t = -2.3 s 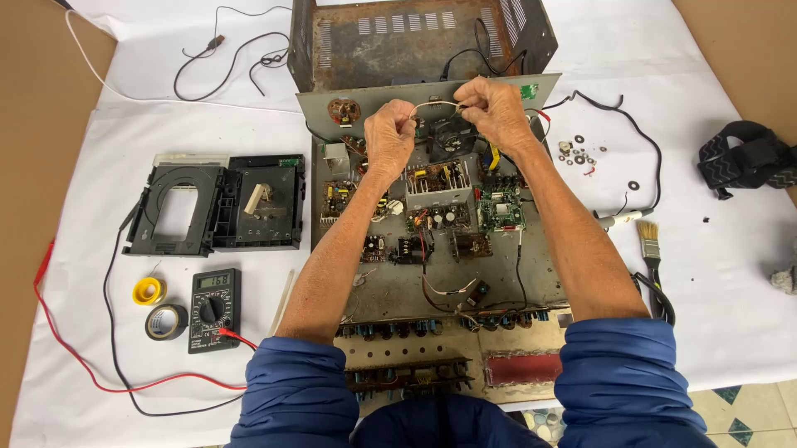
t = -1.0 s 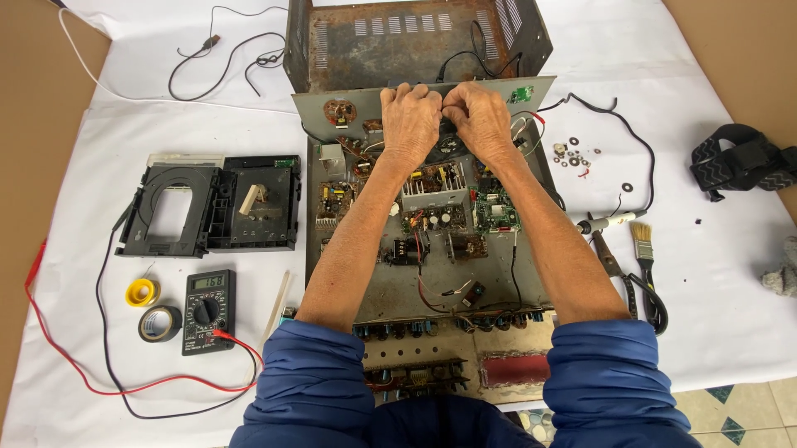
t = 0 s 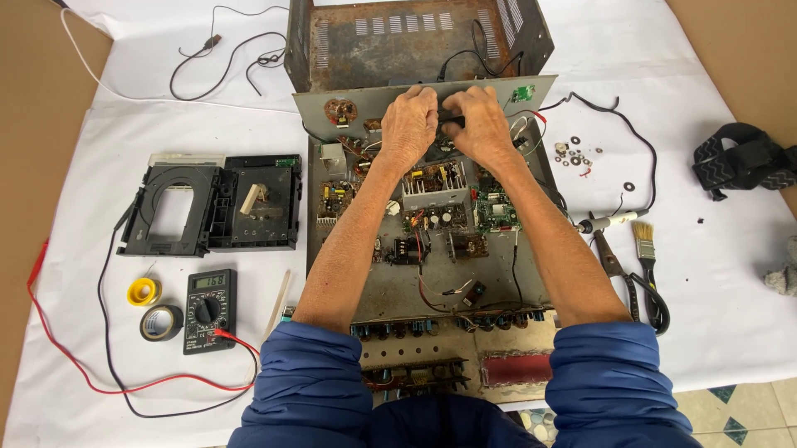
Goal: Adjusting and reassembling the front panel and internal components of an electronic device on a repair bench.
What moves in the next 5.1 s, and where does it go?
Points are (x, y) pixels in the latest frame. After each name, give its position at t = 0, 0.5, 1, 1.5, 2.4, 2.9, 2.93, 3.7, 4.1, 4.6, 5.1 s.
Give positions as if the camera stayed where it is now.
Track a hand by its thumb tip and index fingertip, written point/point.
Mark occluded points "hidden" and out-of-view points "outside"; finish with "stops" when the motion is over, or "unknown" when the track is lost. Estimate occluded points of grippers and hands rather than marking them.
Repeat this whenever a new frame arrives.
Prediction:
right hand: (445, 129)/(448, 111) (448, 112)/(448, 111) (450, 107)/(450, 111) (458, 114)/(458, 110) (458, 113)/(454, 118) (458, 108)/(456, 115) (455, 110)/(456, 113) (465, 116)/(449, 122) (452, 114)/(444, 116) stops

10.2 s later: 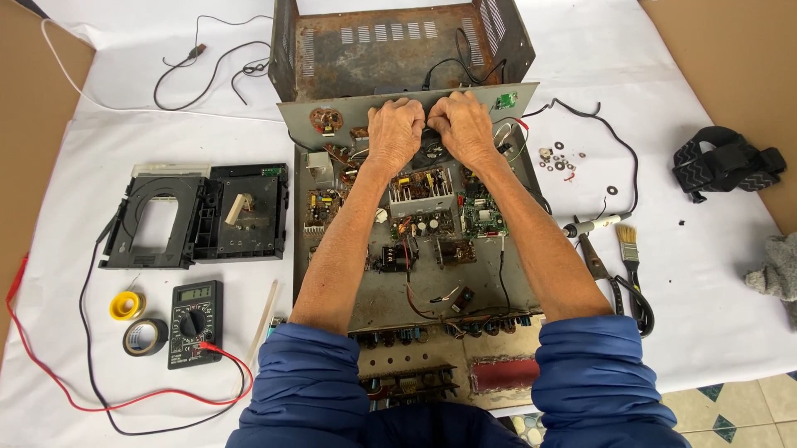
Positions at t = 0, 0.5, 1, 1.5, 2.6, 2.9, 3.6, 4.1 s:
left hand: (420, 122)/(413, 129) (425, 115)/(419, 127) (427, 153)/(421, 123) (418, 154)/(423, 126) (416, 149)/(415, 133) (415, 152)/(416, 136) (405, 151)/(413, 137) (422, 141)/(415, 135)
right hand: (429, 119)/(437, 123) (435, 117)/(435, 120) (451, 115)/(448, 119) (454, 144)/(453, 131) (447, 145)/(449, 122) (446, 146)/(452, 126) stops

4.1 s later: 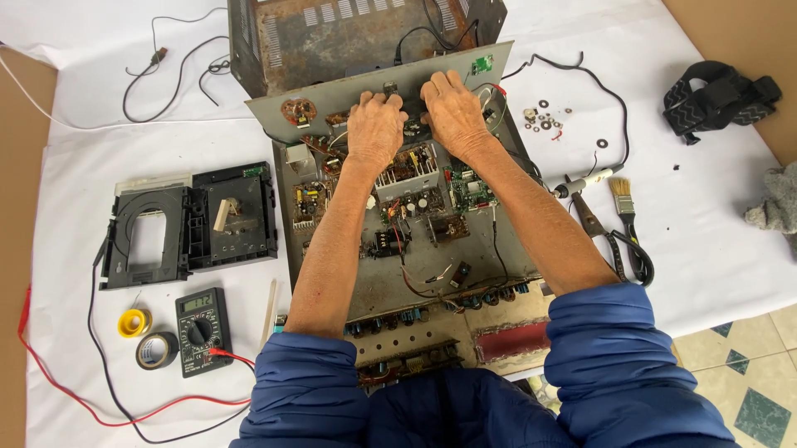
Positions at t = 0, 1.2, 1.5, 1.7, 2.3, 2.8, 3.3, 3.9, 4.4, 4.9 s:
translucent hot glue stick: (269, 315) (269, 315) (269, 315) (269, 315) (269, 315) (269, 315) (256, 310) (224, 298) (402, 265) (482, 194)
left hand: (401, 118)/(392, 113) (398, 113)/(392, 109) (400, 115)/(388, 111) (401, 113)/(387, 109) (344, 149)/(336, 133) (237, 265)/(228, 259) (266, 283)/(255, 296) (180, 281)/(180, 288) (292, 298)/(283, 275) (286, 320)/(271, 321)
right hand: (431, 116)/(432, 100) (585, 216)/(592, 212) (578, 219)/(584, 215) (586, 213)/(589, 207) outside (377, 390)/(364, 365) (428, 305)/(419, 293) (378, 319)/(363, 318) (428, 267)/(408, 266) (502, 204)/(490, 190)

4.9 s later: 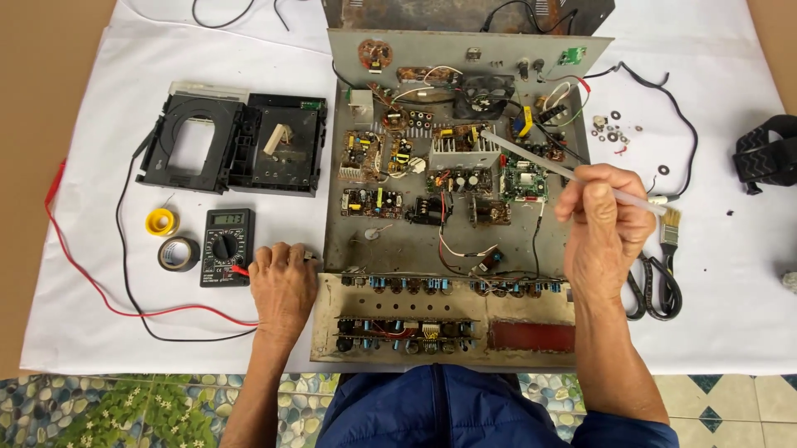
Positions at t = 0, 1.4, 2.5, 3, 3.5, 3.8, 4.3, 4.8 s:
translucent hot glue stick: (574, 175) (602, 75) (581, 87) (574, 88) (587, 108) (588, 108) (589, 107) (561, 121)
blue lighter: (306, 256) (478, 97) (469, 102) (462, 101) (309, 177) (294, 225) (293, 234) (293, 244)
left hand: (314, 258)/(300, 255) (499, 85)/(487, 117) (481, 103)/(469, 100) (476, 111)/(463, 98) (319, 180)/(302, 173) (309, 228)/(280, 216) (331, 175)/(323, 180) (486, 98)/(510, 72)
right hand: (598, 188)/(582, 174) (637, 69)/(607, 67) (606, 81)/(585, 80) (605, 81)/(580, 83) (611, 96)/(597, 103) (616, 97)/(595, 105) (605, 97)/(587, 100) (557, 113)/(548, 114)

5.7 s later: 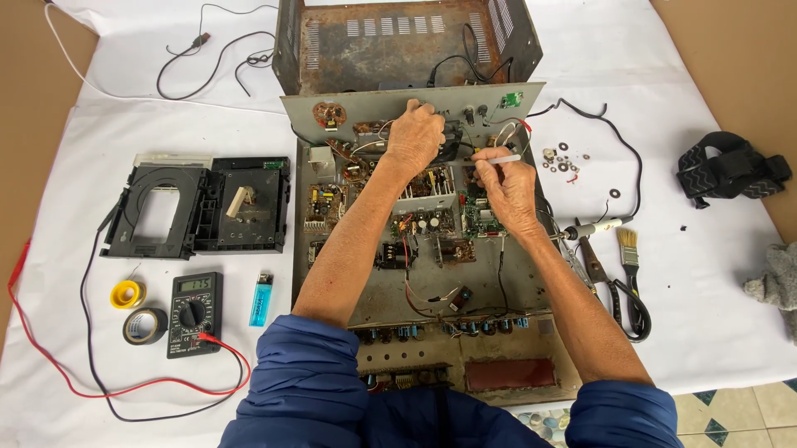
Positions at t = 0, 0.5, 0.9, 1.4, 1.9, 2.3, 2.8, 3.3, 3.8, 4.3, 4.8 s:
translucent hot glue stick: (479, 163) (475, 162) (454, 160) (456, 146) (469, 140) (475, 135) (461, 142) (483, 121) (484, 154) (487, 151) (482, 140)
black cooling fan: (448, 139) (446, 129) (443, 125) (441, 124) (440, 130) (440, 133) (438, 133) (441, 133) (442, 134) (445, 134) (442, 141)
left hand: (439, 140)/(435, 132) (436, 137)/(431, 117) (435, 123)/(429, 113) (434, 123)/(428, 114) (432, 130)/(425, 119) (431, 131)/(425, 122) (430, 132)/(424, 120) (431, 137)/(428, 125) (431, 133)/(429, 128) (434, 137)/(430, 137) (438, 142)/(436, 134)
right hand: (482, 159)/(475, 158) (473, 159)/(468, 158) (450, 156)/(445, 152) (450, 144)/(445, 145) (464, 139)/(463, 139) (468, 134)/(468, 136) (452, 141)/(449, 145) (482, 118)/(479, 124) (458, 163)/(461, 156) (462, 157)/(461, 150) (446, 140)/(448, 125)

